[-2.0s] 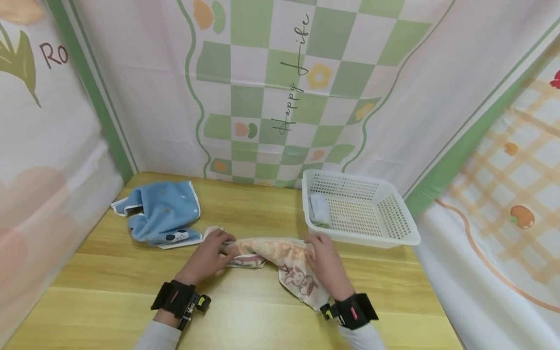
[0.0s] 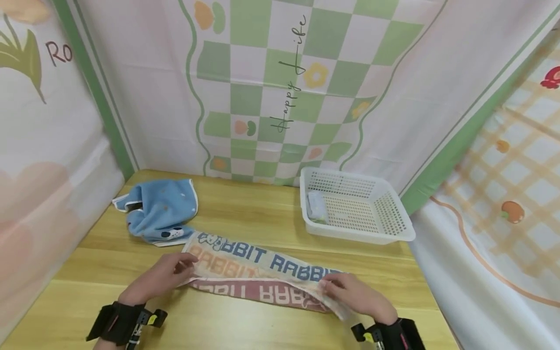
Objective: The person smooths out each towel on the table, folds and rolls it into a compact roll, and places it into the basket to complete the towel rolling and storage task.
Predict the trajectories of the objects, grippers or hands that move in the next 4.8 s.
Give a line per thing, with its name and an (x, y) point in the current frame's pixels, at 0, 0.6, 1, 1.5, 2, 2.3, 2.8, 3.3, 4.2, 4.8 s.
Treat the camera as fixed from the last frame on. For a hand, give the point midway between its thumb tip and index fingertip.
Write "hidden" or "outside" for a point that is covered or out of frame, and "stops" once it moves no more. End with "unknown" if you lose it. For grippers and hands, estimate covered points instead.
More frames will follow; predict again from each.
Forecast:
cream towel with RABBIT lettering: (263, 273) (266, 285) (270, 281) (273, 285) (272, 278) (272, 282) (272, 273) (275, 270) (274, 265) (274, 264)
left hand: (205, 268) (218, 241) (215, 258) (224, 253) (208, 252) (202, 258) (220, 239) (228, 228) (230, 240) (230, 237)
right hand: (330, 286) (339, 268) (350, 264) (346, 275) (358, 274) (346, 280) (355, 254) (350, 254) (337, 250) (338, 251)

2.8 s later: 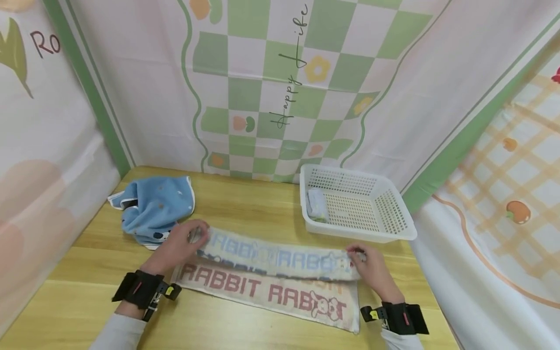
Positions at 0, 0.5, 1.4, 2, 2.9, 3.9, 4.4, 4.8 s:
cream towel with RABBIT lettering: (271, 273) (274, 269) (274, 264) (274, 263) (271, 277) (276, 249) stops
left hand: (218, 238) (226, 226) (229, 239) (228, 236) (224, 230) (215, 200) (216, 241) (209, 249)
right hand: (356, 253) (351, 253) (338, 249) (339, 249) (349, 259) (371, 223) (360, 259) (360, 273)

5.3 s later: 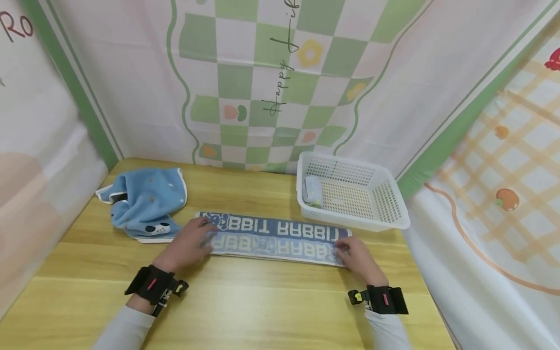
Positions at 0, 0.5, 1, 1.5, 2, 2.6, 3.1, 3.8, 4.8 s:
cream towel with RABBIT lettering: (274, 238) (273, 241) (274, 242) (276, 243) (284, 244) (281, 246) (272, 245) (266, 247) (255, 238)
left hand: (222, 242) (222, 241) (216, 241) (218, 243) (228, 243) (236, 242) (248, 239) (283, 238) (244, 226)
right hand: (346, 250) (351, 250) (356, 251) (356, 250) (369, 242) (355, 223) (320, 217) (278, 236) (285, 238)

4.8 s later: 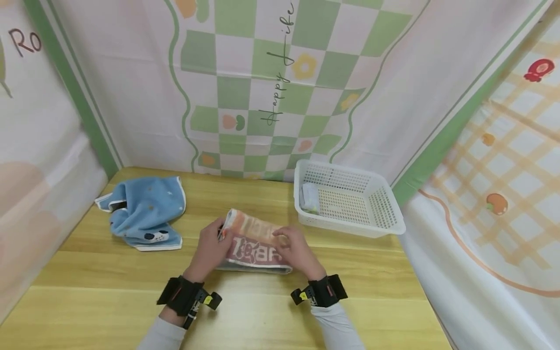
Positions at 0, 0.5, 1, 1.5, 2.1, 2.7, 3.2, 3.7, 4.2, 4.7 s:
cream towel with RABBIT lettering: (254, 243) (249, 247) (251, 248) (254, 245) (257, 239) (260, 236) (262, 234) (259, 233) (258, 231) (258, 236)
left hand: (242, 231) (224, 238) (246, 251) (250, 241) (262, 235) (267, 235) (265, 231) (258, 259) (261, 269) (261, 267)
right hand: (283, 243) (280, 252) (284, 256) (282, 269) (279, 266) (279, 263) (278, 266) (274, 268) (273, 266) (269, 267)

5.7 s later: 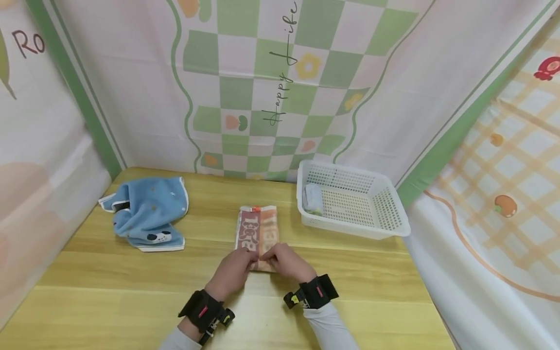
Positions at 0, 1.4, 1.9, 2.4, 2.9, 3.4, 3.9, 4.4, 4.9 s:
cream towel with RABBIT lettering: (257, 235) (253, 231) (256, 233) (256, 233) (258, 235) (257, 238) (259, 241) (256, 249) (257, 249)
left hand: (265, 264) (261, 255) (262, 255) (256, 250) (260, 247) (263, 249) (268, 243) (263, 251) (266, 242)
right hand: (273, 261) (276, 258) (268, 257) (274, 255) (269, 247) (272, 252) (268, 247) (268, 250) (272, 251)

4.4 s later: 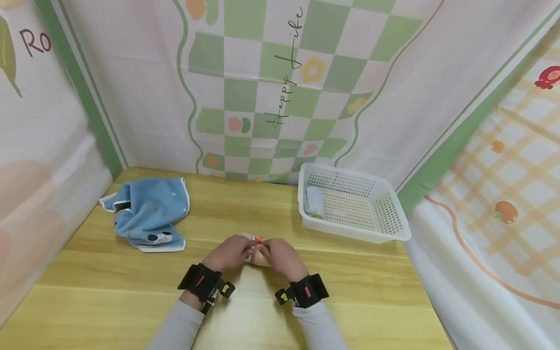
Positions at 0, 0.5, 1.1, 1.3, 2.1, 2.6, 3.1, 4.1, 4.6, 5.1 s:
cream towel with RABBIT lettering: (257, 251) (258, 250) (264, 263) (262, 258) (256, 255) (279, 241) (336, 214) (337, 197) (328, 203) (328, 204)
left hand: (264, 253) (267, 244) (265, 257) (264, 261) (267, 262) (291, 238) (317, 217) (320, 226) stops
right hand: (269, 252) (273, 253) (269, 256) (270, 256) (272, 261) (295, 254) (348, 230) (351, 210) (340, 216) (338, 214)

